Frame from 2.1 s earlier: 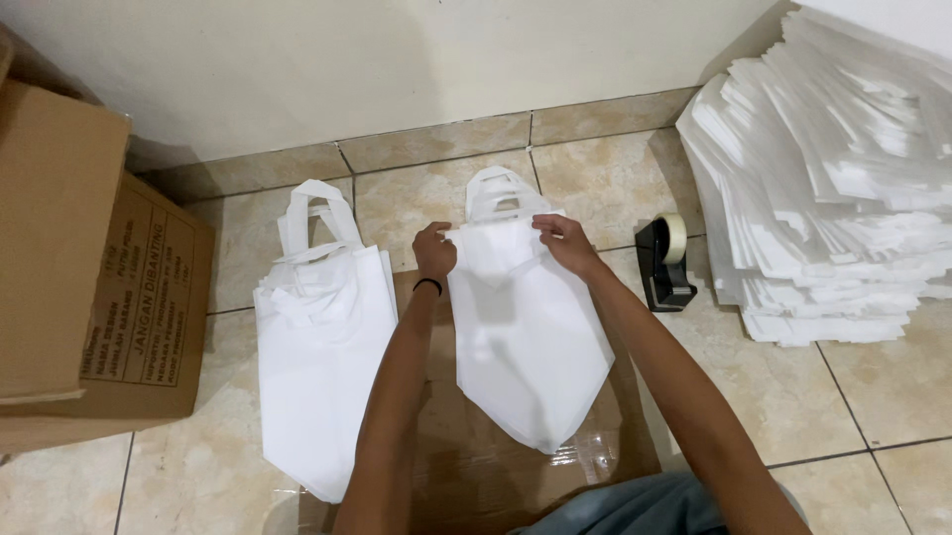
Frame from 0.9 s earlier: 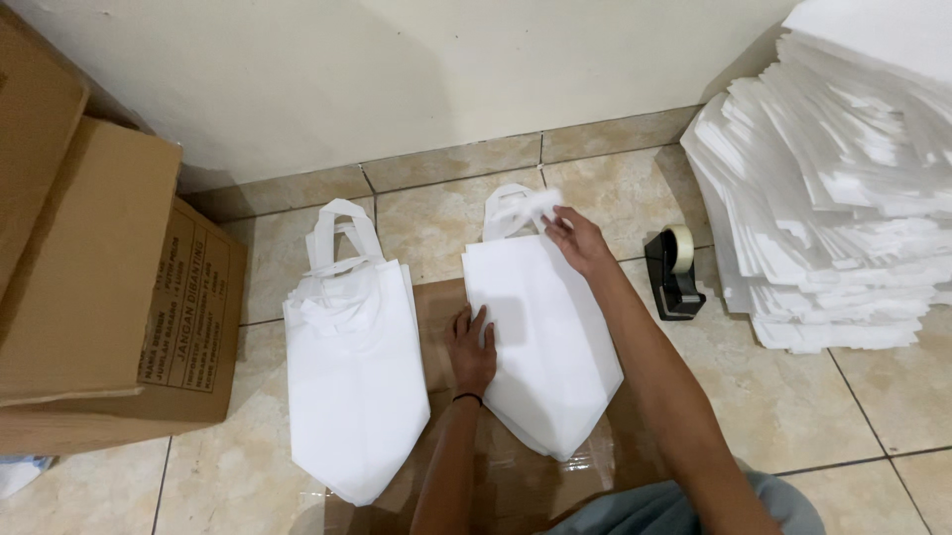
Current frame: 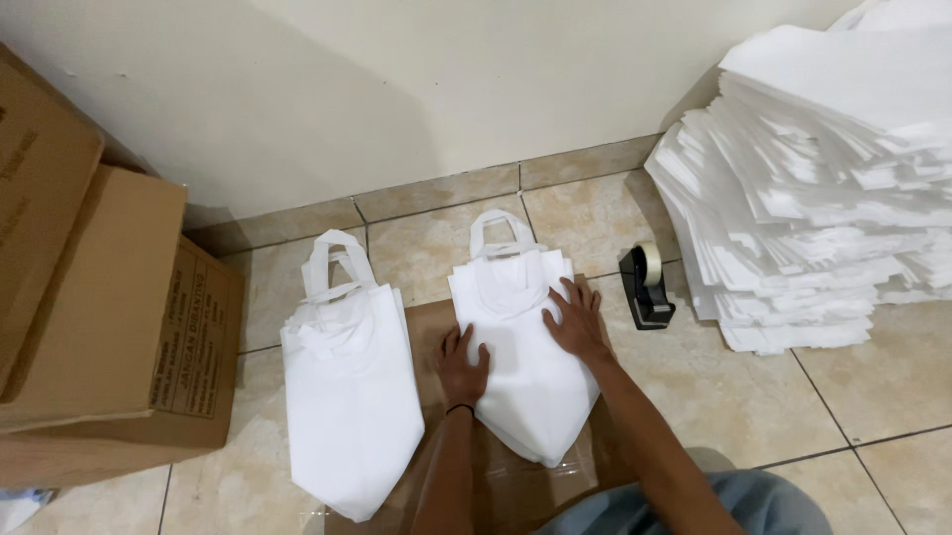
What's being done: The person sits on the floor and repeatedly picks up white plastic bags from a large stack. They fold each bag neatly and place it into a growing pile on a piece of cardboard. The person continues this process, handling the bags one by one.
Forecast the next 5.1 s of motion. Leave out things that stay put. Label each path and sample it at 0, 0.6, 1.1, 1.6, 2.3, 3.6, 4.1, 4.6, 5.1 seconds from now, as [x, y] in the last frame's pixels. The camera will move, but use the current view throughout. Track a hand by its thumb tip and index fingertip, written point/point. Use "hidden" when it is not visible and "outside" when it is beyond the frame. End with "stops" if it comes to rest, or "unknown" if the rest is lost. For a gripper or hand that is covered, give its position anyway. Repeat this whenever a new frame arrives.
white tote bag: hidden hidden [946, 64] [904, 68] [687, 181] [538, 355] [539, 342] [567, 300] [567, 300]
left hand: [482, 348]/[470, 328] [472, 346]/[468, 324] [631, 211]/[639, 202] [797, 147]/[832, 124] [536, 123]/[532, 133] [467, 289]/[469, 294] [471, 267]/[456, 268] [640, 200]/[646, 193] [869, 157]/[899, 96]
right hand: [543, 311]/[545, 293] [547, 309]/[553, 298] [719, 239]/[708, 225] outside/[929, 115] [844, 74]/[861, 54] [561, 244]/[546, 242] [552, 300]/[544, 290] [680, 223]/[666, 216] outside

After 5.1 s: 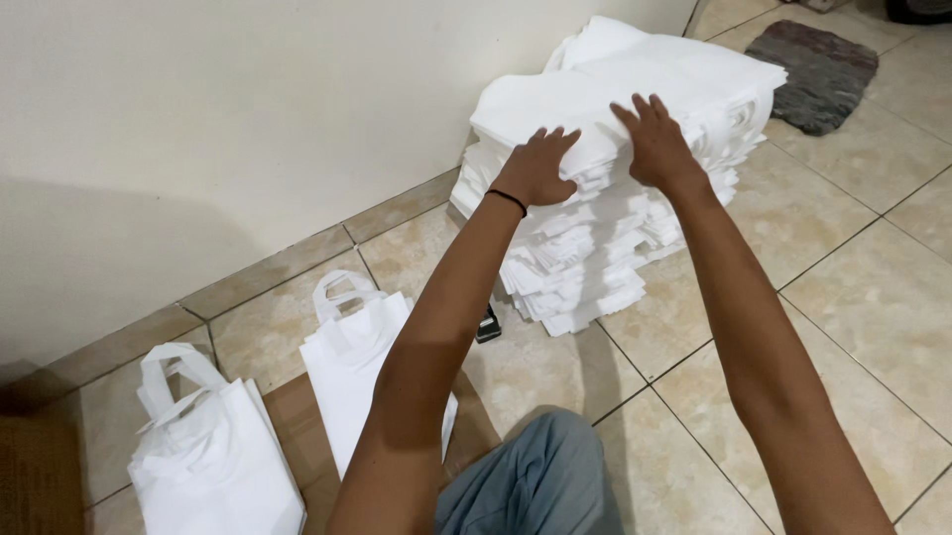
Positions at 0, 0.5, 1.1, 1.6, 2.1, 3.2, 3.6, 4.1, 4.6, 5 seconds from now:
white tote bag: [573, 116] [566, 148] [404, 367] [444, 469] [438, 460] [393, 392] [388, 400] [383, 405] stops
left hand: [569, 186]/[575, 135] [550, 159]/[524, 179] [297, 259]/[286, 279] [365, 413]/[352, 409] [359, 410]/[349, 405] [320, 372]/[301, 375] [355, 487]/[346, 419] [354, 478]/[343, 420] [374, 498]/[367, 448] [410, 485]/[411, 476]
right hand: [651, 159]/[614, 107] [629, 163]/[622, 156] [402, 232]/[412, 215] [413, 373]/[421, 357] [377, 325]/[399, 335] [409, 344]/[404, 330] [459, 445]/[430, 380] [434, 449]/[421, 380] [446, 475]/[414, 420] [418, 500]/[416, 490]

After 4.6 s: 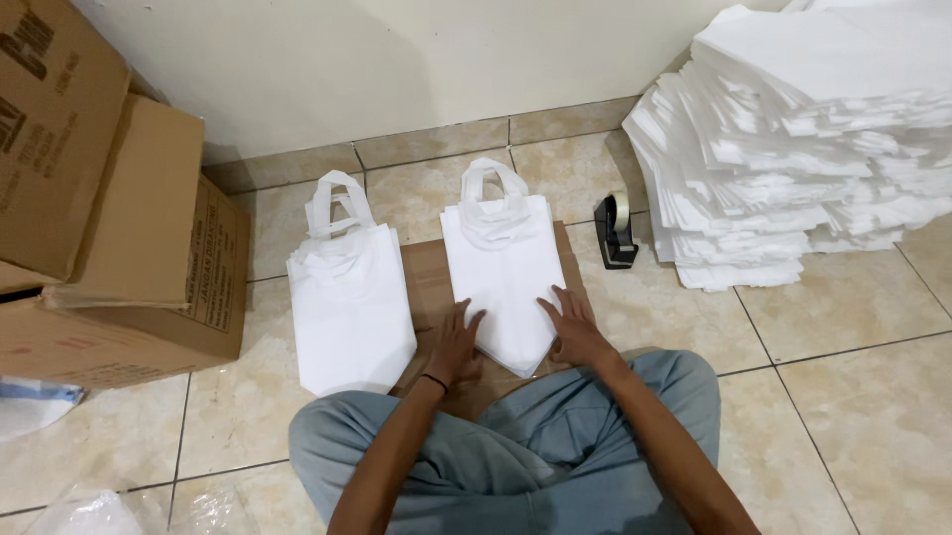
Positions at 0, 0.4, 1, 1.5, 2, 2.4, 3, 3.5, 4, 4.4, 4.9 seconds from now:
left hand: [477, 355]/[483, 310] [507, 359]/[507, 354] [505, 326]/[498, 326] [505, 331]/[500, 331] [507, 338]/[500, 338] [507, 334]/[499, 337] [507, 335]/[503, 333] [506, 340]/[503, 333] [505, 336]/[504, 332] [505, 336]/[504, 330] [508, 347]/[505, 330]
right hand: [553, 356]/[539, 299] [523, 368]/[521, 359] [523, 340]/[524, 321] [522, 358]/[521, 354] [519, 337]/[520, 332] [527, 364]/[522, 357] [522, 348]/[523, 347] [525, 337]/[524, 330] [527, 363]/[526, 354] [526, 356]/[526, 353] [527, 340]/[522, 340]

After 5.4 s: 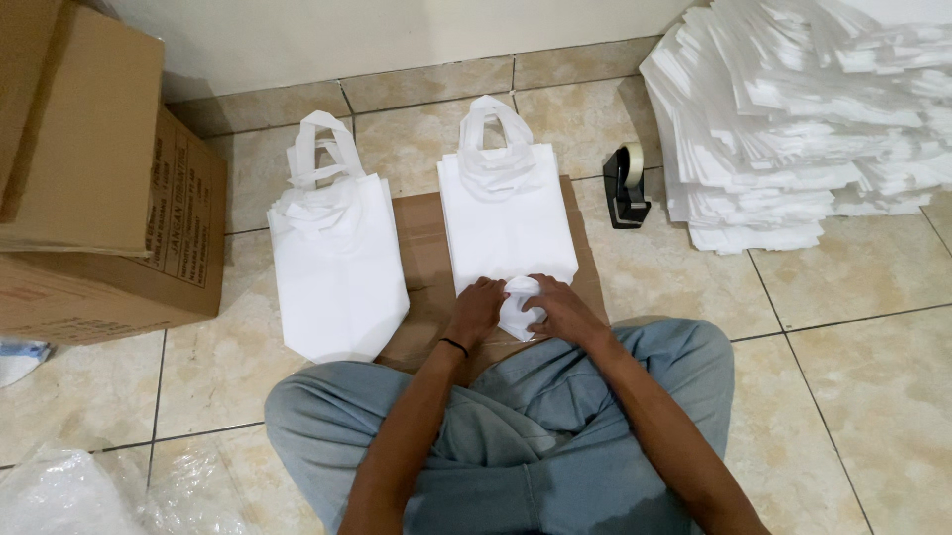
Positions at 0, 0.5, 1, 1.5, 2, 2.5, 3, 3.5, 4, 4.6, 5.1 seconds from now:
left hand: [508, 295]/[505, 288] [505, 298]/[504, 291] [507, 299]/[503, 296] [507, 301]/[504, 289] [509, 301]/[505, 290] [502, 314]/[505, 303] [467, 316]/[473, 263] [469, 311]/[467, 264] [463, 296]/[445, 251] [324, 261]/[287, 243] [306, 274]/[291, 270]
right hand: [529, 331]/[527, 315] [527, 307]/[527, 306] [530, 304]/[534, 299] [539, 332]/[533, 318] [532, 311]/[530, 305] [534, 318]/[541, 302] [574, 301]/[576, 251] [558, 298]/[567, 241] [573, 294]/[583, 247] [446, 247]/[444, 230] [380, 253]/[398, 233]

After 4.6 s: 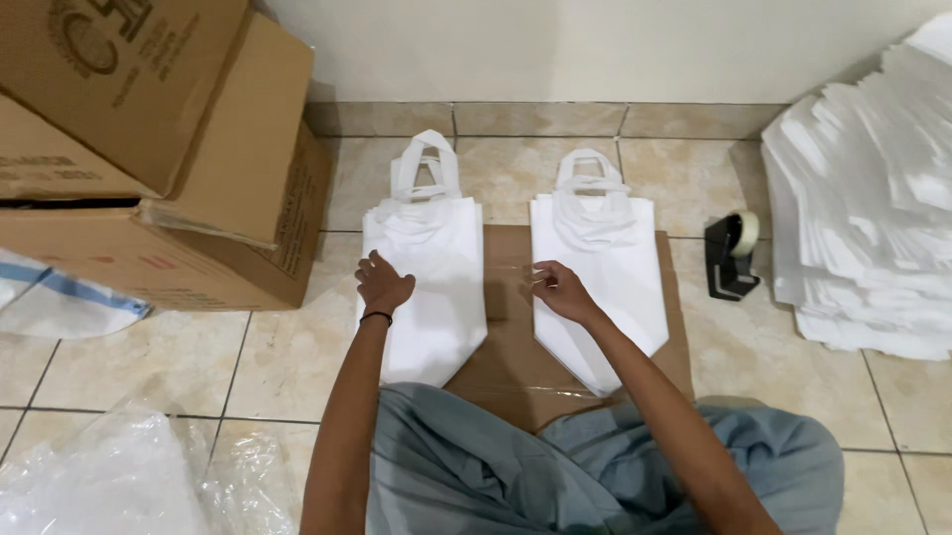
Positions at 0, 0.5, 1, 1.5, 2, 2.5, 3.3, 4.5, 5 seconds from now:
bundle of white tote bags: [425, 290] [425, 289] [442, 287] [445, 286] [447, 282] [450, 288] [451, 292] [476, 189] [681, 37]
left hand: [412, 280]/[380, 255] [387, 287]/[372, 279] [407, 290]/[404, 288] [415, 223]/[396, 195] [446, 243]/[434, 239] [445, 246]/[432, 239] [445, 241]/[433, 238] [446, 204]/[408, 191] [549, 183]/[545, 180]
right hand: [534, 289]/[534, 271] [465, 282]/[484, 263] [478, 267]/[502, 253] [489, 172]/[499, 169] [462, 126]/[452, 155] [456, 213]/[450, 211] [454, 206]/[464, 193] [518, 167]/[513, 139] [743, 11]/outside

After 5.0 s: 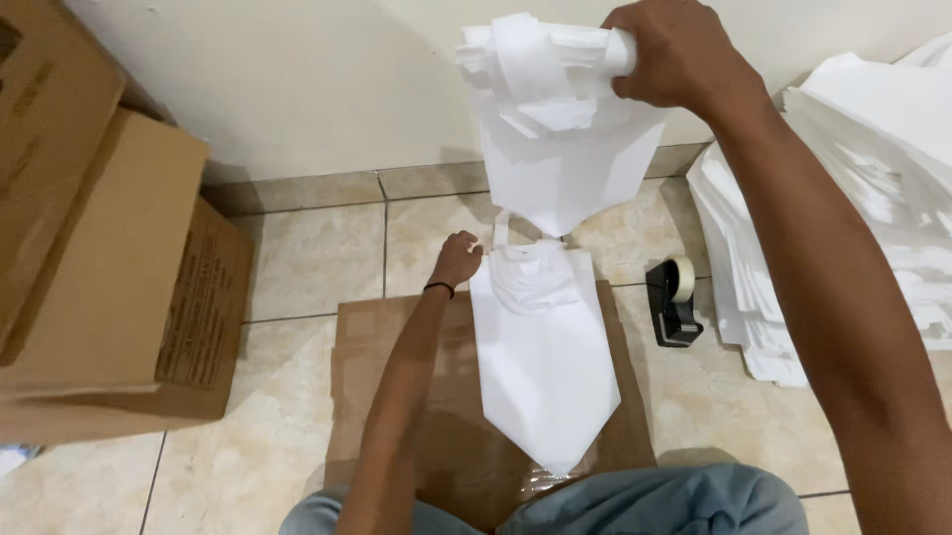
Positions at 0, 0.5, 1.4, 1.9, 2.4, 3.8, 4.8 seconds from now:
bundle of white tote bags: [562, 126] [625, 120] [562, 281] [544, 349] [547, 358] [554, 372] [553, 376]
left hand: [477, 248]/[475, 244] [511, 231]/[497, 224] [528, 324]/[528, 318] [469, 293]/[489, 279] [465, 288]/[475, 287] [496, 394]/[465, 351] [504, 497]/[501, 397]
right hand: [625, 88]/[605, 48] [684, 103]/[684, 60] [599, 325]/[586, 311] [582, 426]/[569, 414] [589, 485]/[574, 431] [623, 401]/[627, 344] [619, 475]/[617, 381]

